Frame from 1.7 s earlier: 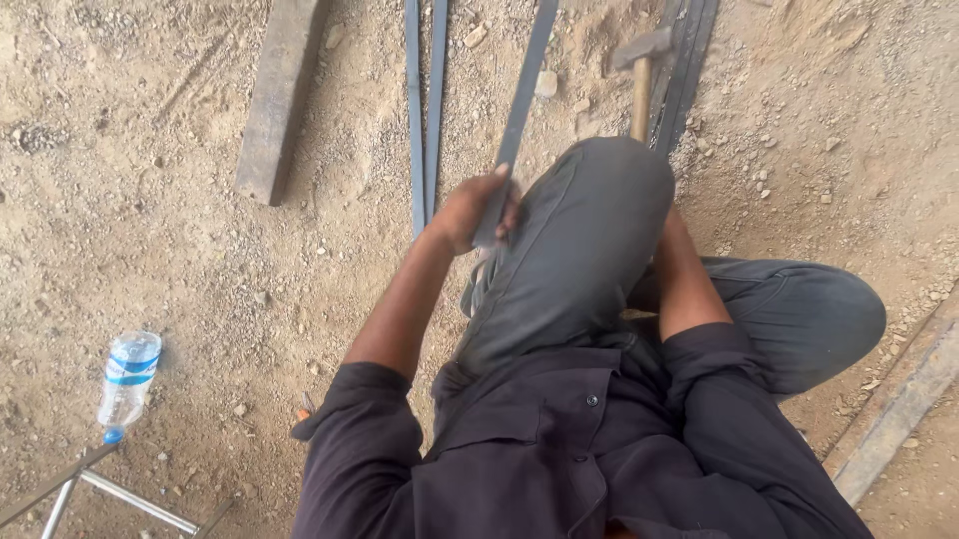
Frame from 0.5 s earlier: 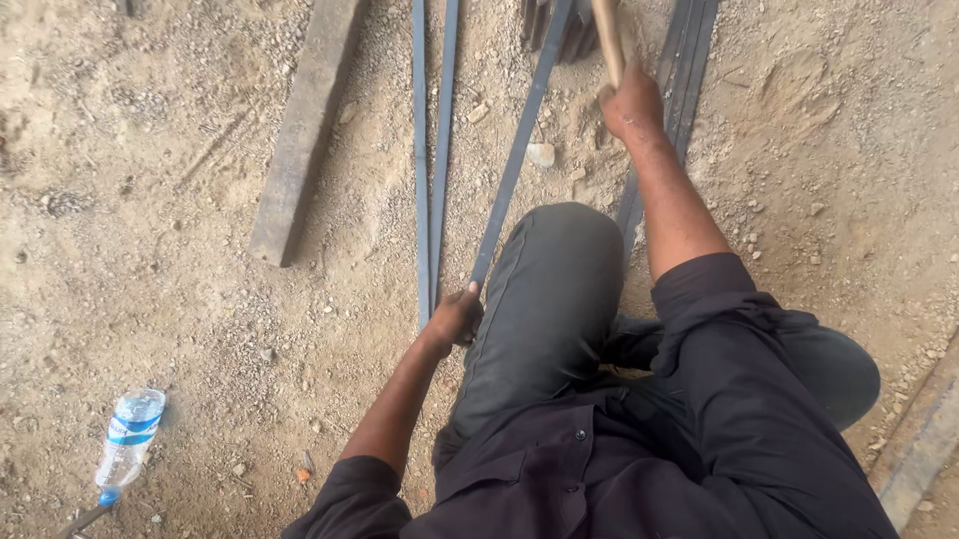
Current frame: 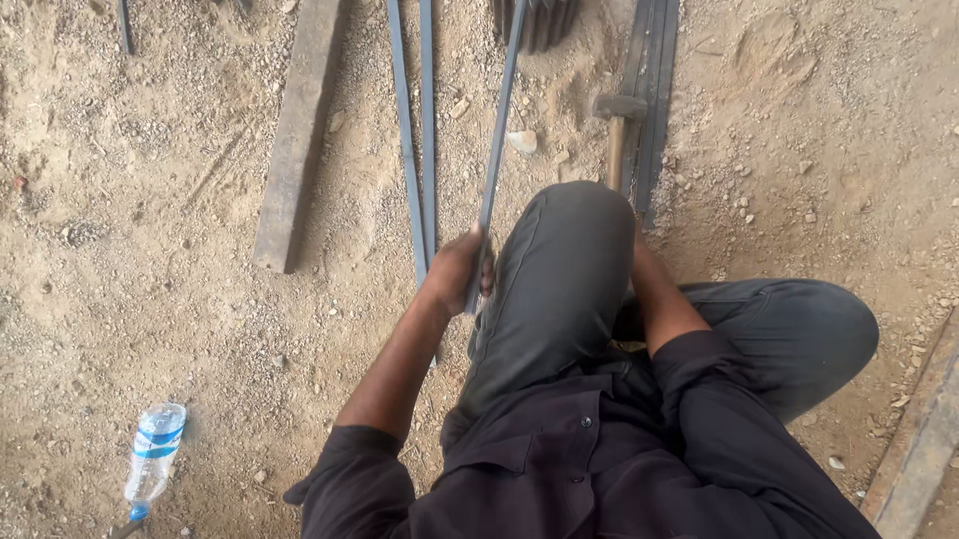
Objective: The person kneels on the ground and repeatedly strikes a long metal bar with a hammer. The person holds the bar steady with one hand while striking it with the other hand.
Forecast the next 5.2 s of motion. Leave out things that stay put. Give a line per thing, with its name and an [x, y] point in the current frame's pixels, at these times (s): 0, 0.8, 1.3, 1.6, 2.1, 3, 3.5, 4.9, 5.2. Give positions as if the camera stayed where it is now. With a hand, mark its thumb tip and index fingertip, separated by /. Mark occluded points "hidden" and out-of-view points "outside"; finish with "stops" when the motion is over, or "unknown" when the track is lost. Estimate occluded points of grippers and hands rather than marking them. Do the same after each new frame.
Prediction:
wooden-handled hammer: [616, 150] hidden hidden hidden [618, 198] [621, 167] [612, 188] [587, 211] [589, 208]
long flat metal bar: [502, 117] [557, 160] [592, 156] [610, 144] [525, 192] [520, 77] [725, 96] [640, 158] [640, 158]
long flat metal bar: [429, 112] [429, 112] [429, 112] [429, 112] [429, 112] [429, 112] [429, 112] [429, 112] [427, 176]
left hand: [478, 223]/[489, 254] [628, 72]/[657, 95] [644, 70]/[672, 64] [653, 92]/[665, 109] [608, 108]/[604, 104] [457, 166]/[434, 161] [667, 162]/[653, 165] [415, 311]/[408, 310] [428, 299]/[418, 308]
right hand: [597, 224]/[604, 219] [595, 206]/[607, 202] [597, 202]/[609, 198] [596, 202]/[608, 200] [593, 207]/[605, 204] [603, 227]/[626, 216] [595, 286]/[607, 280] [581, 255]/[587, 257] [578, 254]/[583, 259]

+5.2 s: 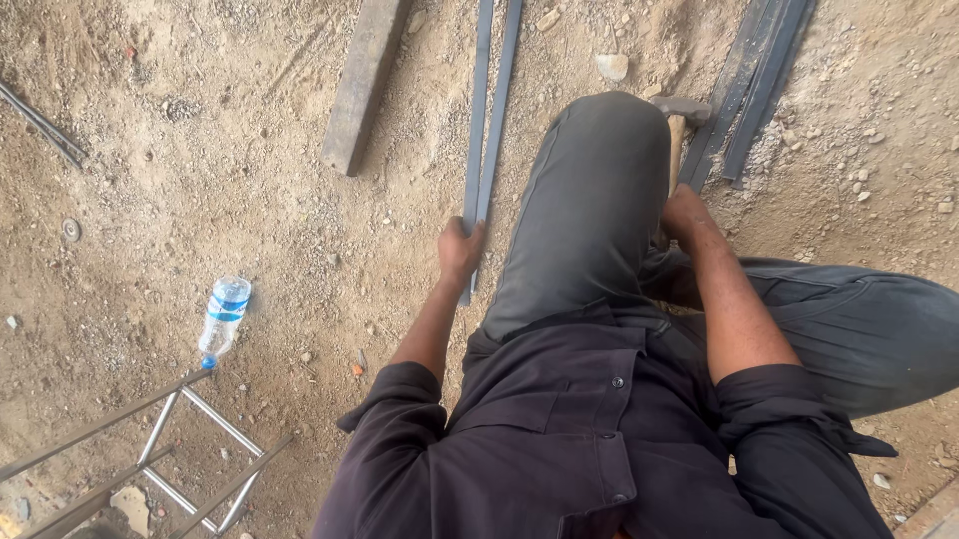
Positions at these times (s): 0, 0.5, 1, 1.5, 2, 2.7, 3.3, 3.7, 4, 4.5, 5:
wooden-handled hammer: [674, 150] [673, 141] [679, 106] [672, 155] [672, 160] [671, 162] [670, 133] [669, 113] [671, 107] [707, 104] outside
long flat metal bar: [501, 90] [546, 59] [584, 32] [694, 23] [714, 20] [742, 15] [686, 48] [595, 43] [571, 37] [554, 41] outside
left hand: [481, 223]/[469, 231] [524, 155]/[505, 156] [560, 96]/[567, 116] outside unknown
right hand: [649, 200]/[654, 207] [646, 198]/[654, 204] [646, 196]/[649, 198] [651, 199]/[660, 200] [657, 199]/[657, 206] [655, 199]/[661, 206] [647, 199]/[651, 198] [653, 196]/[656, 191] [659, 197]/[662, 191] [684, 172]/[693, 159] outside

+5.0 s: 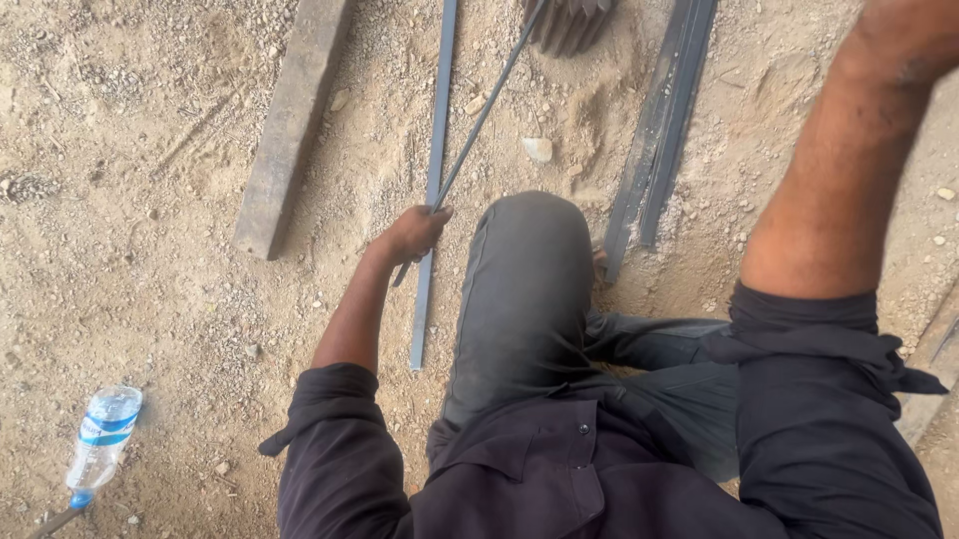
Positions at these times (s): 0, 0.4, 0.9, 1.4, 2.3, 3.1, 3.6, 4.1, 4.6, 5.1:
wooden-handled hammer: [637, 95] [642, 15] [631, 181] [618, 200] [617, 188] [673, 107] [737, 12] [662, 110] [623, 162] [627, 229]
long flat metal bar: [487, 105] [499, 105] [516, 103] [660, 140] [490, 138] [474, 139] [484, 138] [482, 143] [479, 142] [633, 152]
left hand: [452, 211]/[442, 237] [454, 210]/[442, 238] [491, 221]/[481, 221] [647, 85]/[696, 115] [435, 288]/[425, 291] [393, 318]/[383, 327] [389, 328]/[380, 336] [386, 333]/[377, 340] [430, 299]/[430, 305] [611, 96]/[650, 124]
right hand: outside [616, 68]/[642, 41] [603, 248]/[611, 242] [602, 244]/[619, 241] [601, 233]/[601, 233] [647, 24]/outside [706, 5]/outside unknown

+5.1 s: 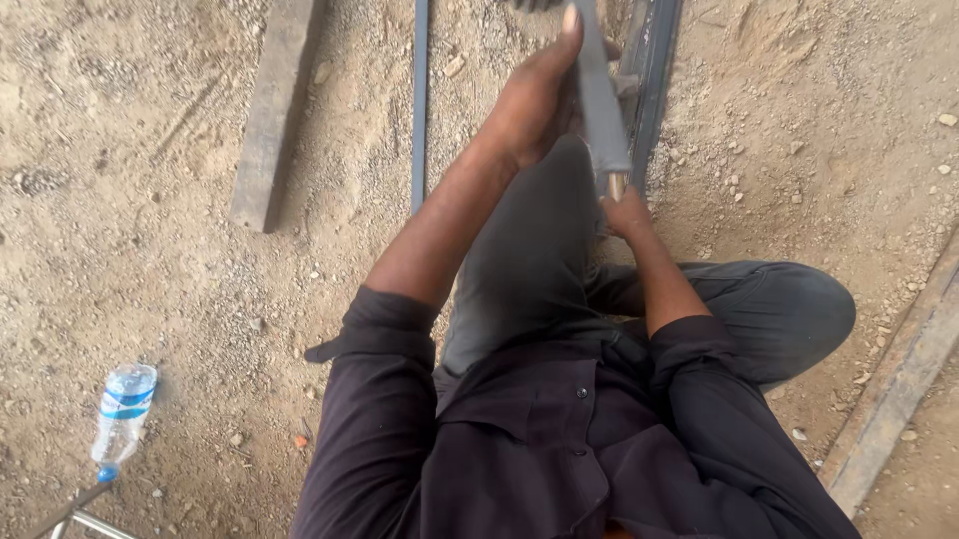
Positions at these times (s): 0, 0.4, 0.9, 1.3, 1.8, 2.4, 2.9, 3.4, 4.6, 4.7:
wooden-handled hammer: [616, 180] [610, 156] [607, 179] [607, 181] [603, 118] [615, 45] outside [608, 15] [597, 148] [597, 151]
long flat metal bar: [598, 87] [630, 82] [631, 67] [625, 81] [470, 102] [465, 132] [468, 120] [471, 114] [648, 60] [649, 59]
left hand: [568, 27]/[614, 55] [593, 10]/[632, 40] outside/[621, 14] [591, 12]/[618, 21] [441, 221]/[448, 248] [409, 297]/[413, 323] [409, 308]/[414, 331] [420, 302]/[427, 321] [605, 21]/[647, 11] [618, 19]/[649, 9]
right hand: [602, 193]/[619, 189] [594, 192]/[614, 187] [594, 196]/[609, 193] [592, 196]/[608, 193] [588, 179]/[596, 178] outside outside [587, 76]/[597, 70] [585, 180]/[589, 183] [583, 178]/[588, 182]

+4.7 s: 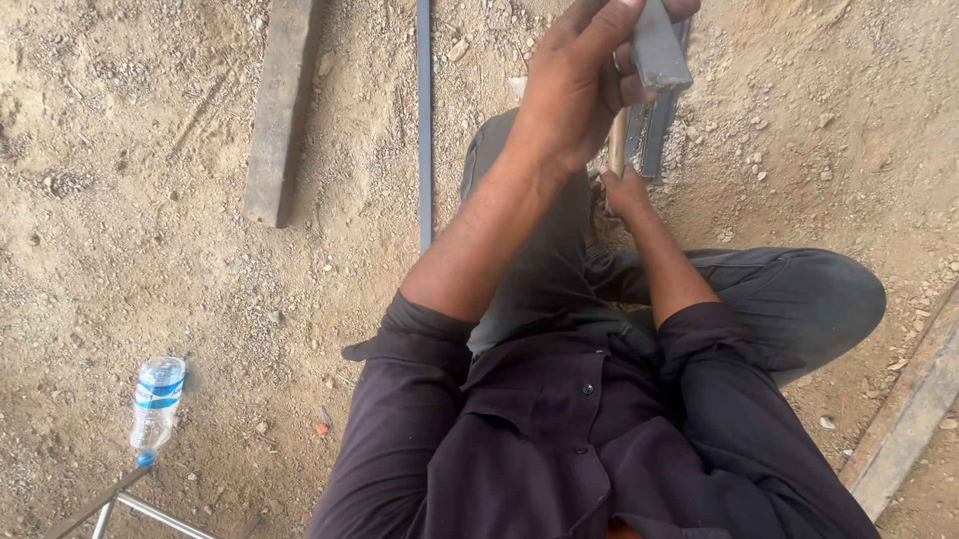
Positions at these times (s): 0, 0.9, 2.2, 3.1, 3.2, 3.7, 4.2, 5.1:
wooden-handled hammer: [617, 138] hidden hidden [620, 71] [640, 23] outside [626, 103] [620, 145]
long flat metal bar: [656, 45] [657, 53] [637, 79] [462, 122] [461, 122] [468, 119] [484, 71] [648, 20]
left hand: [619, 4]/outside [620, 14]/[654, 9] [607, 30]/[646, 12] [405, 310]/[413, 346] [395, 320]/[403, 356] [392, 327]/[398, 361] [435, 292]/[438, 286] [599, 11]/outside
right hand: [603, 167]/[609, 171] [599, 168]/[610, 154] [597, 168]/[610, 156] [608, 143]/[616, 143] [616, 105]/[630, 99] outside [597, 156]/[607, 174] [607, 172]/[619, 176]

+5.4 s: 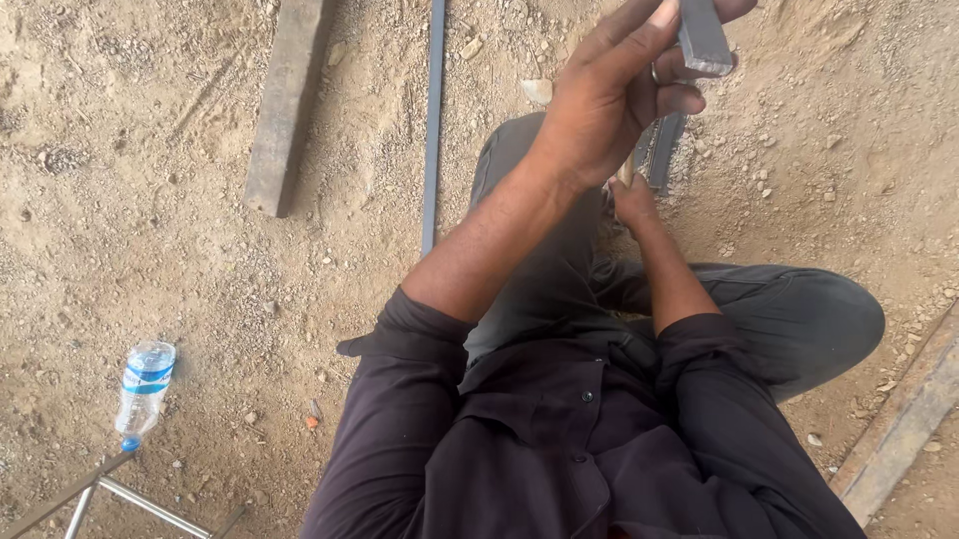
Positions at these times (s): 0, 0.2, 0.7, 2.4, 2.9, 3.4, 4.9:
wooden-handled hammer: [625, 169] [626, 176] [628, 125] outside outside [616, 92] [619, 105]
long flat metal bar: [701, 33] [693, 39] [589, 76] [485, 64] [490, 50] [495, 45] [572, 81]
left hand: [654, 16]/outside [650, 19]/outside [596, 56]/[603, 48] [437, 182]/[437, 171] [435, 189]/[435, 175] [474, 175]/[467, 175] [592, 90]/[592, 105]
right hand: [612, 178]/[622, 177] [613, 179]/[625, 176] [605, 174]/[611, 176] outside outside [605, 160]/[611, 159] [602, 164]/[596, 169]

